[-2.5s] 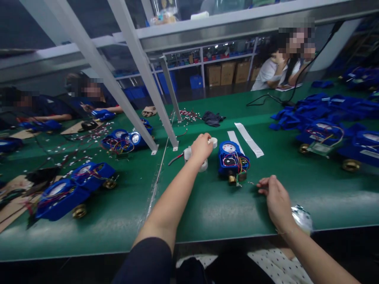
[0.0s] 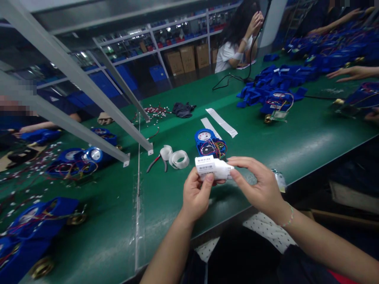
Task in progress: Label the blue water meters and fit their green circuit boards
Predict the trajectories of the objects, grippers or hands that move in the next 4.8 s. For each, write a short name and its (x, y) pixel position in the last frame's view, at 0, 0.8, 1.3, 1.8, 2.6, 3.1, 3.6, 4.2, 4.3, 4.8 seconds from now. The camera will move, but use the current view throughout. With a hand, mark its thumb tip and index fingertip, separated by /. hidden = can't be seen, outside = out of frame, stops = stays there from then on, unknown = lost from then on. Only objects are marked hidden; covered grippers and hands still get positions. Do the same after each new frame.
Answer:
small white barcode label roll: (212, 167) (213, 170) (183, 133) (187, 140) (184, 142) stops
blue water meter: (209, 144) (209, 144) (209, 144) (209, 144) (211, 154) (218, 166) (212, 163) (213, 165) (213, 165) (216, 166)
white barcode sticker: hidden hidden (262, 172) (249, 148) (256, 134) (261, 125) (218, 161) (213, 161) (213, 160) (217, 161)
green circuit board: (222, 164) (222, 164) (222, 164) (222, 164) (240, 143) (242, 145) hidden hidden hidden hidden
left hand: (213, 173)/(213, 167) (215, 182)/(214, 180) (184, 138)/(182, 136) (187, 146)/(189, 140) (207, 166)/(212, 156) (213, 179)/(212, 164) (210, 176)/(204, 160) (212, 177)/(206, 161) (211, 177)/(206, 161) (213, 178)/(209, 163)
right hand: (233, 173)/(229, 166) (233, 170)/(232, 170) (270, 172)/(263, 171) (232, 179)/(249, 156) (247, 130)/(239, 137) (258, 127)/(262, 128) (223, 160)/(224, 159) (219, 157)/(222, 158) (218, 157)/(221, 158) (213, 161)/(227, 146)

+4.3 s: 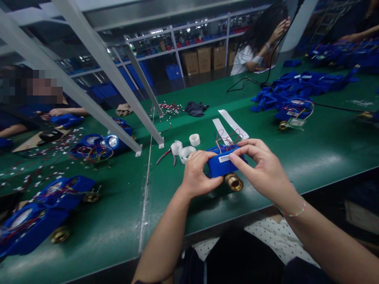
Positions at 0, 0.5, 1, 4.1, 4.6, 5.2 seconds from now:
blue water meter: (225, 163) (227, 164) (238, 179) (328, 119) stops
blue water meter: (70, 191) (70, 191) hidden (205, 194) (222, 150) (217, 148)
white barcode sticker: (225, 159) (229, 159) hidden hidden (328, 122) (328, 122)
green circuit board: hidden hidden hidden (233, 233) (242, 166) (238, 164)
left hand: (221, 175)/(218, 159) (222, 176)/(220, 161) (243, 201)/(248, 196) (205, 214)/(209, 206) (224, 162)/(228, 154) (219, 165)/(225, 153)
right hand: (231, 156)/(233, 157) (225, 159)/(240, 146) (267, 185)/(261, 178) unknown

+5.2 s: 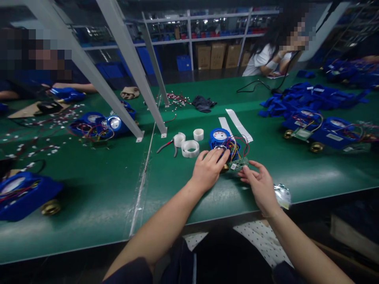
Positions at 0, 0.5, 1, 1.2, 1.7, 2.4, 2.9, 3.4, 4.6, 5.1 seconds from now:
white barcode label roll: (179, 140) (179, 140) (179, 140) (179, 140) (179, 140) (179, 140) (179, 140) (179, 140) (193, 133) (234, 164)
wide whitish tape roll: (190, 148) (190, 148) (190, 148) (190, 148) (190, 148) (190, 148) (191, 146) (200, 146) (203, 147) (203, 147)
left hand: (221, 163)/(229, 151) (221, 163)/(229, 151) (221, 163)/(229, 151) (221, 163)/(229, 151) (222, 163)/(229, 151) (224, 165)/(229, 151) (195, 144)/(186, 141) (204, 151)/(196, 151) (195, 140)/(194, 141) (234, 164)/(234, 171)
right hand: (243, 167)/(248, 163) (246, 168)/(252, 164) (248, 169)/(253, 165) (248, 170)/(254, 166) (246, 171)/(255, 166) (240, 172)/(254, 164) (245, 172)/(257, 164) (245, 172)/(256, 164) (255, 173)/(264, 167) (253, 178)/(250, 173)

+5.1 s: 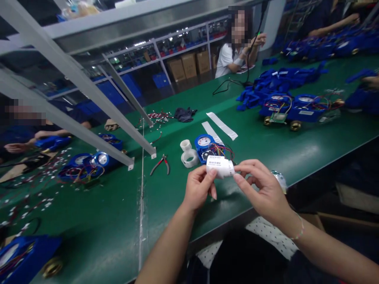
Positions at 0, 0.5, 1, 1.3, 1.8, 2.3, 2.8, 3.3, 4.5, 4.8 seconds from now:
left hand: (215, 169)/(220, 174) (215, 167)/(218, 171) (220, 176)/(219, 173) (224, 177)/(222, 173) (217, 168)/(219, 172) (216, 166)/(218, 167) (215, 165)/(217, 167) (216, 165)/(218, 165) (226, 172)/(227, 172) (226, 175)/(227, 174)
right hand: (235, 177)/(232, 173) (232, 176)/(231, 176) (233, 179)/(233, 176) (234, 185)/(231, 180) (227, 184)/(229, 181) (225, 181)/(227, 176) (225, 181)/(228, 176) (228, 181)/(223, 178) (235, 180)/(233, 177) (240, 176)/(243, 166)

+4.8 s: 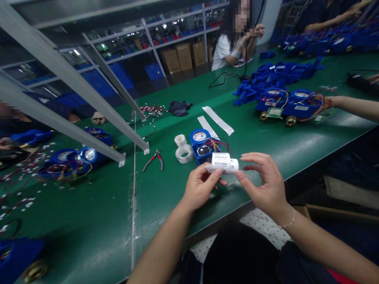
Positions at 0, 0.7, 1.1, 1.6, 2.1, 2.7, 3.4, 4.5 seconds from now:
white barcode label roll: (223, 164) (221, 162) (220, 163) (161, 157) (165, 159) stops
blue water meter: (203, 145) (203, 145) (203, 145) (203, 145) (203, 145) (201, 158) (203, 168) (203, 169)
white barcode sticker: hidden hidden (229, 164) (254, 161) (260, 158) (205, 173) (224, 163) (209, 161)
left hand: (222, 171)/(223, 170) (223, 175)/(225, 170) (220, 180)/(226, 175) (168, 162)/(166, 158) (188, 165)/(193, 153) (206, 170)/(209, 159) (207, 178)/(203, 161) (207, 179)/(205, 161)
right hand: (237, 172)/(240, 161) (238, 175)/(234, 165) (237, 168)/(235, 168) (261, 162)/(258, 161) (262, 165)/(265, 161) (212, 203)/(212, 178) (229, 161)/(231, 161) (214, 159)/(218, 158)

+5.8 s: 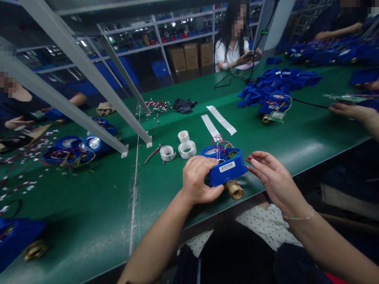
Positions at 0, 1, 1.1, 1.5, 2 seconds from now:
blue water meter: (226, 167) (233, 162) stops
left hand: (221, 183)/(221, 169) (221, 182)/(229, 178) stops
right hand: (252, 159)/(252, 155) (263, 160)/(262, 169) (263, 159)/(263, 169) (260, 158)/(261, 168) (258, 169)/(259, 169)

